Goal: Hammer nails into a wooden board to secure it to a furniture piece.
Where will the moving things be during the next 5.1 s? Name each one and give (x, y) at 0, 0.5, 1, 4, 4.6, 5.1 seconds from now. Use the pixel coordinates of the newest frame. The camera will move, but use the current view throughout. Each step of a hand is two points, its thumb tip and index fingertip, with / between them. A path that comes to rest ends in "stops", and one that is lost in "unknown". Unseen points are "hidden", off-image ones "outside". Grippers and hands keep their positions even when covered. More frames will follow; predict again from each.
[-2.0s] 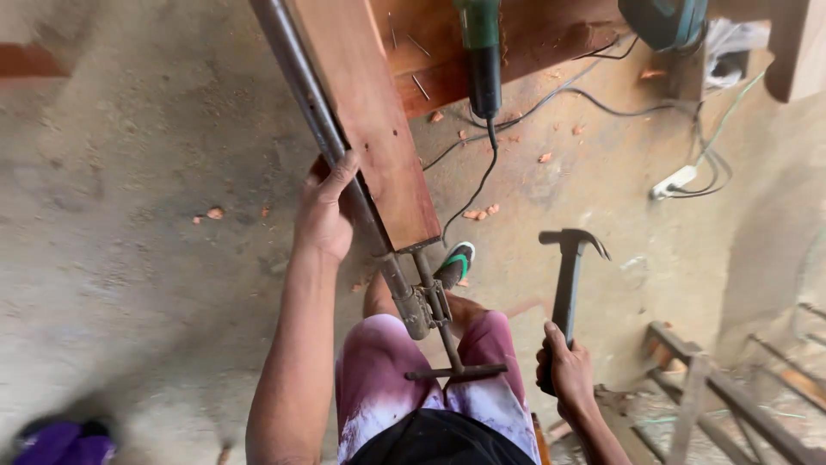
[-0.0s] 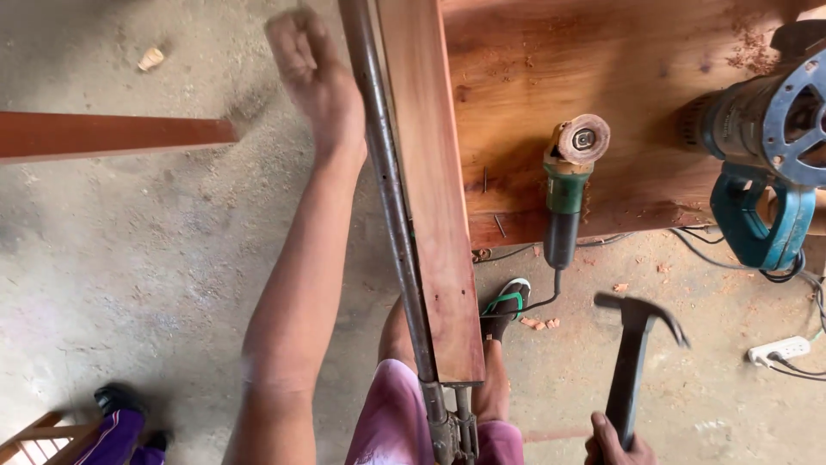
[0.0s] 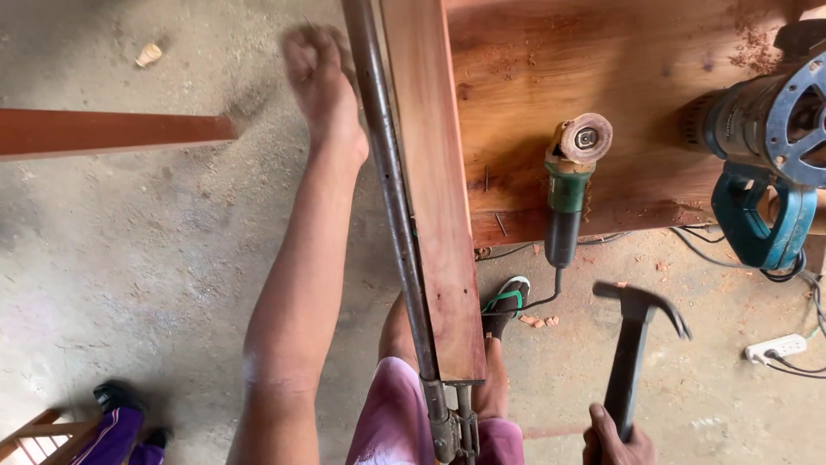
claw hammer: (631, 341) (611, 311) (626, 315) (571, 39) (489, 54) (462, 37)
steel nail: hidden hidden hidden (411, 10) (383, 14) (383, 14)
left hand: (322, 31)/(332, 35) (361, 52)/(372, 53) (460, 64)/(482, 43) (418, 6)/(410, 18) (410, 67)/(358, 12) (412, 67)/(390, 44)
right hand: (595, 411)/(598, 434) (579, 386)/(584, 404) (589, 381)/(593, 404) (512, 160)/(519, 173) (504, 144)/(519, 152) (507, 146)/(517, 159)

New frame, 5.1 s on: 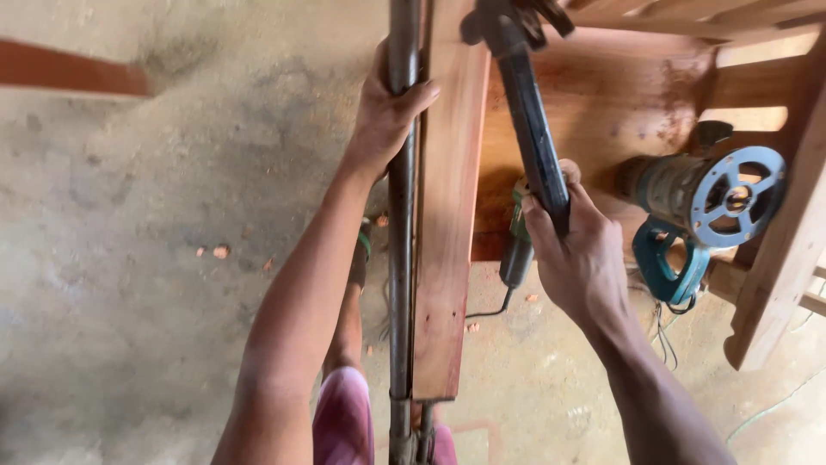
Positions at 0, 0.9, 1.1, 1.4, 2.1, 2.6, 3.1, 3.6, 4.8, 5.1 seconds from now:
claw hammer: (523, 93) (527, 94) (658, 94) (573, 67) (535, 104) (537, 105) (592, 94) (584, 115) (525, 125) (600, 214)
left hand: (442, 98)/(421, 67) (446, 96)/(424, 77) (445, 95)/(423, 77) (410, 127)/(387, 108) (489, 99)/(502, 60) (484, 94)/(495, 51) (475, 110)/(485, 75) (332, 166)/(331, 139) (352, 28)/(415, 34) (438, 96)/(423, 83)
right hand: (547, 203)/(549, 214) (532, 209)/(535, 218) (548, 207)/(546, 208) (554, 204)/(548, 217) (554, 201)/(559, 215) (548, 211)/(549, 216) (548, 203)/(547, 219) (538, 203)/(540, 206) (535, 205)/(539, 214) (570, 294)/(563, 307)

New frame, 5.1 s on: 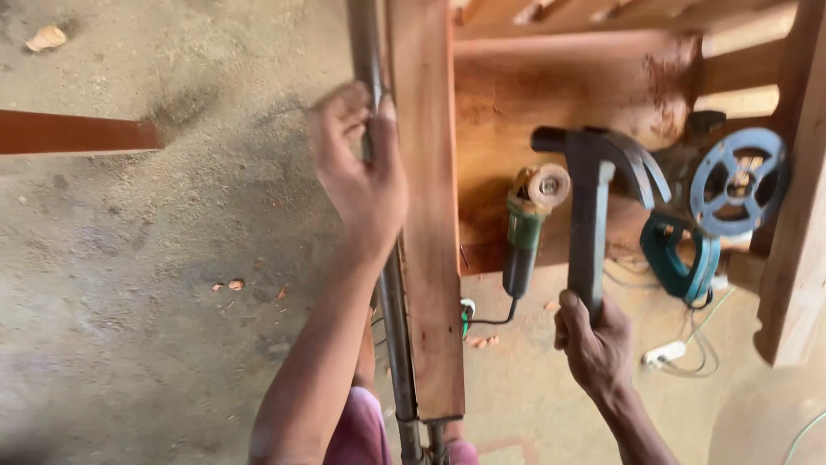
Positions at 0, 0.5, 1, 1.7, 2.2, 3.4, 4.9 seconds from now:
claw hammer: (589, 207) (645, 421) (637, 449) outside outside outside outside
steel nail: (465, 257) (465, 257) (468, 252) (736, 453) outside outside outside
left hand: (393, 112)/(380, 100) (464, 262)/(464, 262) (470, 255)/(465, 257) (734, 450)/(725, 432) outside outside outside
right hand: (567, 293)/(563, 308) outside outside outside outside outside (715, 464)/outside

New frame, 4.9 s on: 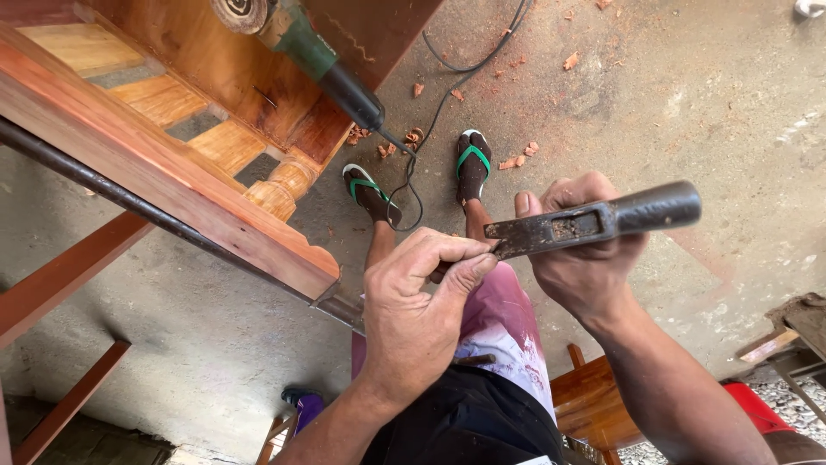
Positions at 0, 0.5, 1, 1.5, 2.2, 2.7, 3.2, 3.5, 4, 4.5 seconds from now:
claw hammer: (581, 225) (596, 191) (599, 211) (579, 226) (574, 212) (564, 221) (571, 217) (571, 217) (562, 229) (560, 170)
steel nail: (494, 251) (489, 252) (503, 246) (488, 239) (473, 260) (465, 272) (469, 269) (466, 262) (449, 261) (435, 261)
left hand: (490, 257)/(486, 248) (486, 265)/(479, 259) (496, 260)/(490, 250) (491, 262)/(484, 258) (463, 269)/(463, 263) (447, 274)/(451, 267) (451, 272)/(454, 271) (454, 268)/(453, 263) (454, 262)/(460, 280) (424, 265)/(440, 277)
right hand: (522, 197)/(552, 216) (540, 169)/(568, 186) (533, 189)/(570, 209) (525, 170)/(561, 190) (512, 197)/(547, 210) (500, 208)/(536, 220) (500, 201)/(538, 219) (501, 195)/(538, 219) (507, 153)/(531, 178) (507, 161)/(539, 173)

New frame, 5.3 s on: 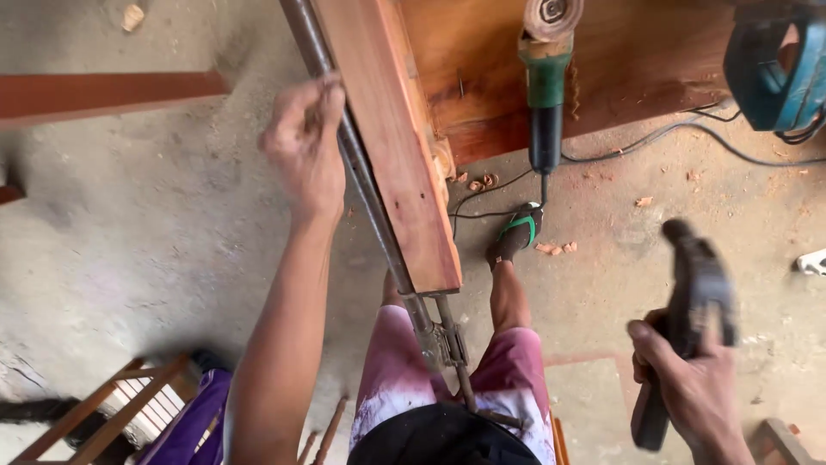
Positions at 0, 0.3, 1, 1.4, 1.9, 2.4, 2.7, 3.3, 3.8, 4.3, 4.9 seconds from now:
claw hammer: (688, 316) (635, 279) (681, 344) (682, 289) (653, 200) (587, 186) (538, 156) (464, 96) (454, 90) (452, 80) (509, 90)
steel nail: (336, 78) (496, 40) hidden hidden (444, 74) (444, 74) hidden hidden hidden hidden hidden
steel nail: (461, 88) hidden hidden hidden (334, 24) (338, 28) (345, 31) (341, 31) (343, 37) (360, 37) (319, 42)
left hand: (341, 91)/(340, 79) (491, 58)/(489, 52) (458, 90)/(448, 91) (476, 66)/(488, 50) (346, 25)/(341, 19) (350, 33)/(344, 27) (355, 33)/(350, 28) (348, 32)/(345, 27) (354, 32)/(351, 27) (364, 31)/(360, 30) (323, 35)/(284, 8)
right hand: (635, 331)/(636, 339) (590, 328)/(589, 349) (630, 383)/(635, 392) (636, 335)/(634, 339) (588, 293)/(593, 300) (544, 288)/(541, 288) (512, 256)/(515, 253) (461, 192)/(474, 196) (465, 188)/(484, 194) (461, 185)/(482, 197) (445, 194)/(459, 210)

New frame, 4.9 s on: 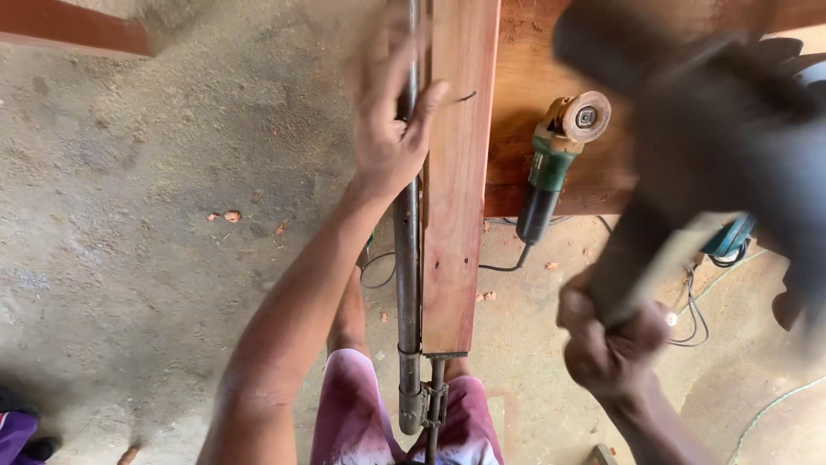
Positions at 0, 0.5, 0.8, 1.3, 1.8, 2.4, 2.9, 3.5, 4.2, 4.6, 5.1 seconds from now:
claw hammer: (671, 213) (528, 172) (748, 246) (541, 174) (528, 164) (582, 144) (711, 208) (545, 156) (556, 145) (567, 156) (665, 215)
left hand: (453, 85)/(432, 46) (426, 93)/(425, 84) (424, 95)/(427, 91) (426, 91)/(427, 79) (421, 92)/(421, 77) (502, 252)/(530, 259) (488, 133)/(510, 94) (477, 105)/(489, 60) (479, 117)/(485, 85) (484, 108)/(495, 79) (514, 154)/(526, 148)
right hand: (573, 285)/(571, 298) (547, 260)/(546, 267) (584, 282)/(569, 289) (539, 264)/(541, 278) (536, 253)/(544, 271) (568, 261)/(566, 279) (588, 270)/(583, 289) (553, 243)/(557, 250) (558, 232)/(564, 245) (564, 239)/(572, 255) (621, 290)/(616, 312)

